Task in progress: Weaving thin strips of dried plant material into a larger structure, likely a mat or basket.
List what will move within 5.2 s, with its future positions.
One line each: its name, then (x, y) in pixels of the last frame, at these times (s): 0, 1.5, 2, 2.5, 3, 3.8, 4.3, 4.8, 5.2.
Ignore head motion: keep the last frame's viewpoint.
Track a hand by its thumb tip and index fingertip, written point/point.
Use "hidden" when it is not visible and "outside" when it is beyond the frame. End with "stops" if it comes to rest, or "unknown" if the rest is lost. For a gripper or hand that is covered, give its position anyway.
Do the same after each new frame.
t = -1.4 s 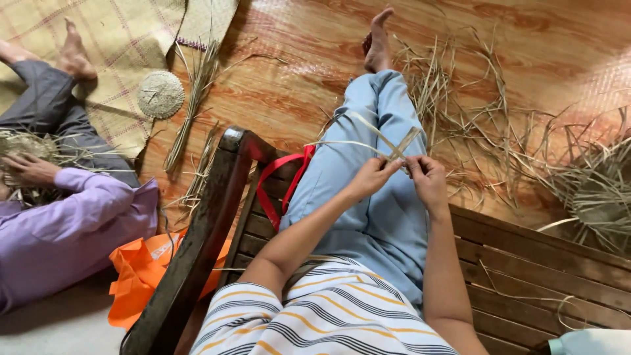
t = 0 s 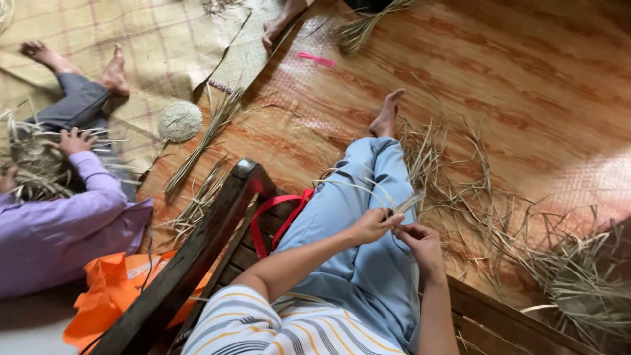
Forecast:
flat bamboo scraper: (400, 208) (407, 195) (420, 226) (416, 200) (396, 213) (423, 221) (417, 216) (418, 217) (420, 222)
small bunch of dried leaf strips: (385, 195) (393, 191) (396, 208) (392, 193) (373, 202) (389, 194) (389, 193) (393, 195) (394, 200)
left hand: (405, 210)/(388, 229) (413, 206)/(396, 218) (426, 229)/(409, 248) (408, 205)/(390, 222) (397, 217)/(386, 237) (419, 230)/(406, 244) (411, 230)/(400, 238) (413, 226)/(402, 237) (416, 232)/(403, 240)
right hand: (392, 229)/(394, 229) (419, 212)/(409, 233) (421, 222)/(419, 230) (450, 224)/(439, 241) (421, 211)/(404, 229) (445, 221)/(435, 227) (449, 214)/(434, 217) (445, 222)/(442, 224) (439, 223)/(425, 225)

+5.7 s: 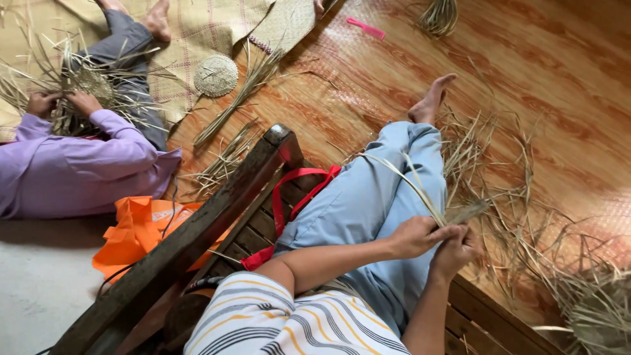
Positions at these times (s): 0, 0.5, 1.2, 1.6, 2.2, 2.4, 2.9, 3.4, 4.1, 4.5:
flat bamboo scraper: (457, 219) (433, 161) (444, 199) (431, 202) (438, 214) (443, 213) (454, 222) (449, 202) (441, 175) (406, 248)
small bunch of dried leaf strips: (424, 195) (468, 204) (437, 184) (422, 189) (412, 192) (417, 195) (420, 203) (428, 179) (426, 207) (408, 201)
left hand: (456, 228)/(435, 243) (440, 162)/(417, 177) (440, 204)/(422, 221) (433, 205)/(417, 222) (441, 214)/(418, 235) (445, 215)/(421, 237) (456, 221)/(430, 250) (430, 194)/(413, 209) (433, 177)/(413, 198) (425, 237)/(414, 249)
right hand: (463, 221)/(449, 231) (529, 249)/(507, 263) (446, 218)/(437, 235) (464, 219)/(447, 224) (454, 221)/(437, 233) (457, 222)/(440, 234) (464, 231)/(453, 245) (496, 224)/(478, 238) (481, 254)/(470, 272) (460, 230)/(445, 245)

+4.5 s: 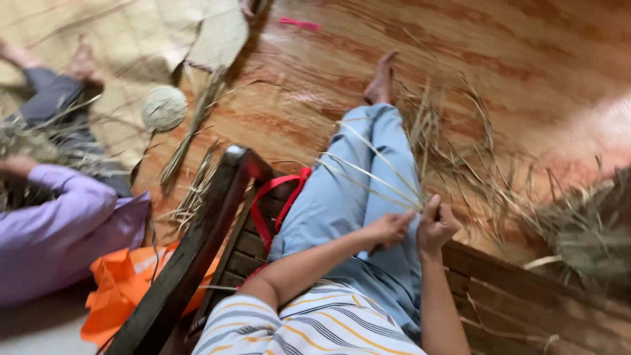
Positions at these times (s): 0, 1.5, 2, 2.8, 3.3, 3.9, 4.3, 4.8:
flat bamboo scraper: (396, 229) (385, 233) (402, 207) (337, 174) (427, 209) (380, 140) (396, 202) (394, 211)
small bunch of dried leaf strips: (386, 183) (367, 174) (363, 180) (432, 177) (404, 190) (432, 173) (398, 158) (391, 152)
left hand: (411, 213)/(404, 227) (392, 203)/(385, 232) (402, 200)/(401, 223) (339, 168)/(348, 184) (429, 206)/(423, 227) (386, 122)/(375, 152) (386, 196)/(382, 220) (395, 213)/(388, 231)
right hand: (441, 198)/(431, 216) (415, 176)/(415, 198) (419, 200)/(416, 208) (511, 239)/(504, 247) (448, 203)/(439, 217) (512, 223)/(503, 233) (453, 178)/(452, 197) (455, 184)/(445, 203)

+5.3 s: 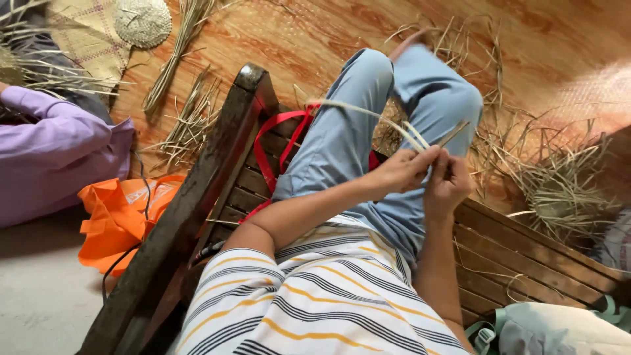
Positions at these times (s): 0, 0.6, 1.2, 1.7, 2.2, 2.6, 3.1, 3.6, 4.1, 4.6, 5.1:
flat bamboo scraper: (440, 144) (321, 0) (417, 142) (463, 76) outside outside (455, 129) (461, 106) (445, 5) (431, 173) (460, 128)
small bunch of dried leaf strips: (399, 128) (440, 133) (397, 109) (470, 91) (457, 52) outside (426, 76) (421, 92) (499, 49) (454, 82) (424, 115)
left hand: (438, 147)/(416, 178) outside/(331, 45) (432, 121)/(410, 152) (476, 52)/(455, 91) outside outside (467, 106)/(446, 143) (468, 91)/(451, 129) outside/(435, 42) (437, 162)/(420, 178) (469, 123)/(445, 159)
right hand: (451, 151)/(441, 165) (557, 212)/(536, 229) (447, 120)/(447, 139) (510, 123)/(504, 133) (520, 134)/(512, 141) (535, 131)/(527, 145) (497, 86)/(486, 106) (478, 95)/(469, 115) (540, 128)/(528, 142) (478, 118)/(471, 137) (487, 136)/(480, 155)

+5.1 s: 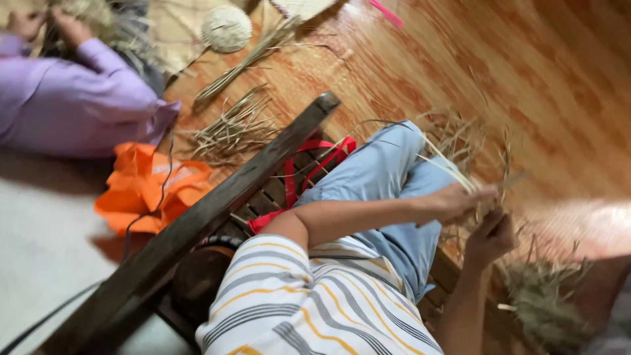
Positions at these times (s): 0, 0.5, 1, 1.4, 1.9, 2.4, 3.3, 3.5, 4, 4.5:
flat bamboo scraper: (488, 191) (476, 112) (429, 186) (457, 176) (447, 172) (495, 173) (468, 187) (477, 190) (487, 208) (437, 106)
small bunch of dried leaf strips: (456, 176) (482, 179) (430, 156) (428, 165) (462, 161) (460, 184) (453, 172) (457, 175) (460, 198) (478, 199)
left hand: (498, 188)/(469, 213) (478, 108)/(455, 132) (439, 177)/(428, 200) (467, 167)/(443, 186) (437, 159)/(437, 178) (490, 172)/(461, 189) (468, 195)/(432, 199) (479, 199)/(444, 203) (486, 209)/(454, 217) (442, 102)/(420, 125)
right hand: (502, 210)/(490, 225) (522, 246)/(513, 257) (454, 177)/(447, 189) (457, 202)/(454, 199) (484, 194)/(475, 204) (489, 223)/(481, 233) (506, 218)/(522, 209) (475, 202)/(475, 195) (461, 218)/(461, 226) (510, 251)/(507, 253)

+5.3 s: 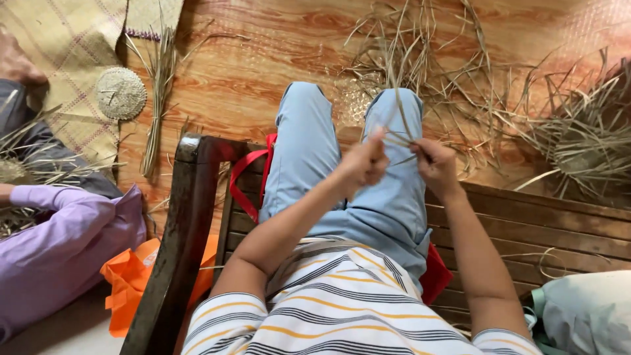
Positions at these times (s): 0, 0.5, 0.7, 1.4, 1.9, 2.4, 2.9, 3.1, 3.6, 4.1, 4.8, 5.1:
flat bamboo scraper: (380, 138) (253, 82) (169, 82) (388, 142) (287, 103) (372, 162) (377, 154) (391, 163) (396, 131) (377, 126) (424, 205) (439, 170)
small bunch of dried leaf strips: (402, 136) (410, 137) (464, 140) (375, 141) (423, 142) (432, 131) (390, 161) (451, 128) (394, 141) (403, 151) (456, 119) (441, 140)
left hand: (380, 125)/(371, 154) (237, 77)/(256, 116) (151, 99)/(192, 127) (393, 145)/(377, 170) (297, 112)/(294, 138) (373, 165)/(356, 189) (388, 159)/(370, 180) (385, 167)/(368, 188) (399, 140)/(384, 163) (379, 128)/(361, 157) (422, 191)/(402, 215) (463, 124)/(453, 165)
right hand: (410, 146)/(409, 149) (447, 151)/(449, 158) (461, 149)/(461, 155) (392, 147)/(393, 161) (491, 154)/(486, 146) (437, 132)/(428, 138) (403, 169)/(396, 171) (478, 129)/(467, 125) (404, 136)/(402, 148) (453, 165)/(447, 170) (534, 90)/(521, 97) (492, 107)/(495, 102)

